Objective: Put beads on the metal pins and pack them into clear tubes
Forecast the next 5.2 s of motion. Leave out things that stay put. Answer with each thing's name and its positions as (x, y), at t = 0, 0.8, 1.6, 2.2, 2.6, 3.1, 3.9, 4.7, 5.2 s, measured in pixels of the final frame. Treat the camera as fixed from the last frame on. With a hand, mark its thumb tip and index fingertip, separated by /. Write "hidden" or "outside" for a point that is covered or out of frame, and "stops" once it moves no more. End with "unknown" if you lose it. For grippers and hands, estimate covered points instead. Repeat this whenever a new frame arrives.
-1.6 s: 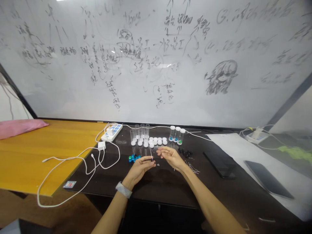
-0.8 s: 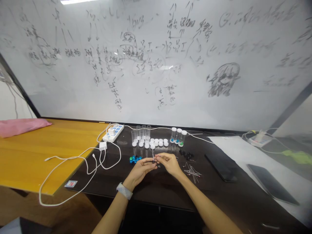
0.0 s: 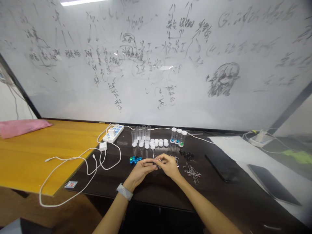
small L-shaped metal key: (157, 160) (156, 160) (157, 160) (156, 159) (156, 159) (156, 160) (156, 160) (157, 160) (164, 163)
left hand: (156, 167)/(156, 161) (156, 167)/(156, 161) (155, 166)/(155, 160) (155, 166)/(155, 160) (156, 167)/(155, 160) (155, 166)/(154, 160) (155, 165)/(153, 160) (155, 164)/(153, 159) (153, 161)/(151, 159)
right hand: (154, 161)/(156, 161) (155, 162)/(156, 162) (156, 161)/(156, 158) (157, 160)/(153, 159) (157, 160)/(156, 162) (155, 161)/(153, 161) (160, 156)/(159, 164) (159, 155)/(160, 165) (168, 160)/(170, 167)

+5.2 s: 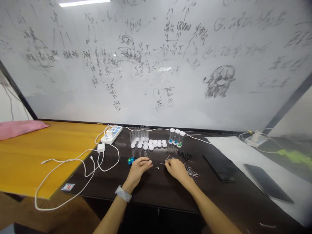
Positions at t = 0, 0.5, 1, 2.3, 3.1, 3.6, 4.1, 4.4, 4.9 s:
long metal pin with black end: (147, 155) (144, 156) (144, 158) (146, 162) (145, 160) (145, 159) stops
black bead: hidden (184, 157) (168, 151) (153, 163) (153, 159) stops
right hand: (166, 160)/(168, 167) (185, 158)/(185, 158) (167, 149)/(164, 147) (154, 162)/(157, 164) (155, 163)/(154, 165) (154, 162)/(153, 157) (155, 159)/(155, 167) (157, 158)/(155, 166) (155, 163)/(153, 160)

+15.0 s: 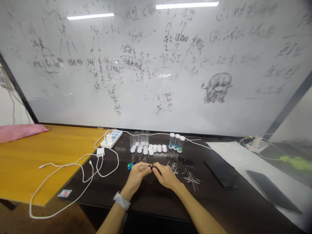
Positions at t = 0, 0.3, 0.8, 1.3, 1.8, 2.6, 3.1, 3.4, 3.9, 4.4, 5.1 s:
long metal pin with black end: (146, 164) (146, 163) (155, 166) (158, 162) (159, 160) (161, 161) (165, 156) (161, 158) (155, 160) (152, 163) (146, 162)
black bead: (153, 168) (152, 167) (152, 171) (158, 173) (160, 170) (161, 163) (161, 159) (157, 160) (149, 163) (145, 167) (139, 168)
clear plastic tube: hidden hidden (133, 141) (133, 141) (133, 142) (141, 151) (147, 165) (149, 165) (149, 164) (150, 165) (146, 162)
left hand: (151, 168)/(150, 166) (151, 168)/(150, 165) (153, 167)/(156, 164) (148, 155)/(146, 153) (149, 146)/(143, 147) (148, 150)/(145, 149) (149, 168)/(149, 162) (151, 169)/(151, 162) (149, 167)/(149, 160) (150, 169)/(150, 162) (147, 164)/(147, 159)
right hand: (154, 169)/(154, 170) (154, 168)/(154, 172) (160, 157)/(155, 156) (160, 157)/(158, 157) (160, 159)/(158, 157) (161, 160)/(159, 157) (166, 153)/(168, 150) (165, 154)/(166, 152) (161, 159)/(160, 160) (161, 163)/(159, 164) (158, 161)/(155, 157)

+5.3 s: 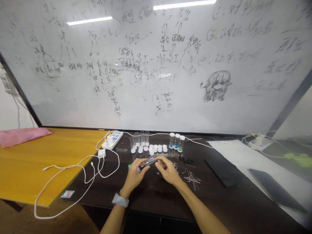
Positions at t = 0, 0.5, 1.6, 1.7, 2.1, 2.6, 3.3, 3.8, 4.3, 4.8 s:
long metal pin with black end: (147, 163) (150, 166) (152, 167) (152, 167) (151, 167) (150, 165) (147, 165) stops
clear plastic tube: (147, 163) (150, 166) (152, 167) (152, 167) (151, 167) (150, 165) (147, 165) stops
white tube cap: (152, 153) (152, 153) (152, 153) (152, 153) (152, 153) (152, 153) (156, 154) (155, 159) stops
left hand: (148, 166)/(148, 160) (150, 169)/(151, 163) (152, 172)/(153, 164) (152, 172)/(153, 164) (153, 172)/(153, 164) (150, 168)/(150, 162) (150, 168)/(148, 161) (150, 168)/(151, 160) (151, 169)/(153, 161) (150, 168)/(152, 163)
right hand: (156, 163)/(153, 161) (159, 162)/(153, 163) (162, 161)/(163, 161) (160, 161)/(161, 161) (159, 162)/(159, 162) (163, 156)/(161, 154) (156, 157)/(156, 153) (157, 162)/(154, 156) (157, 162)/(154, 158) (154, 162)/(153, 157)

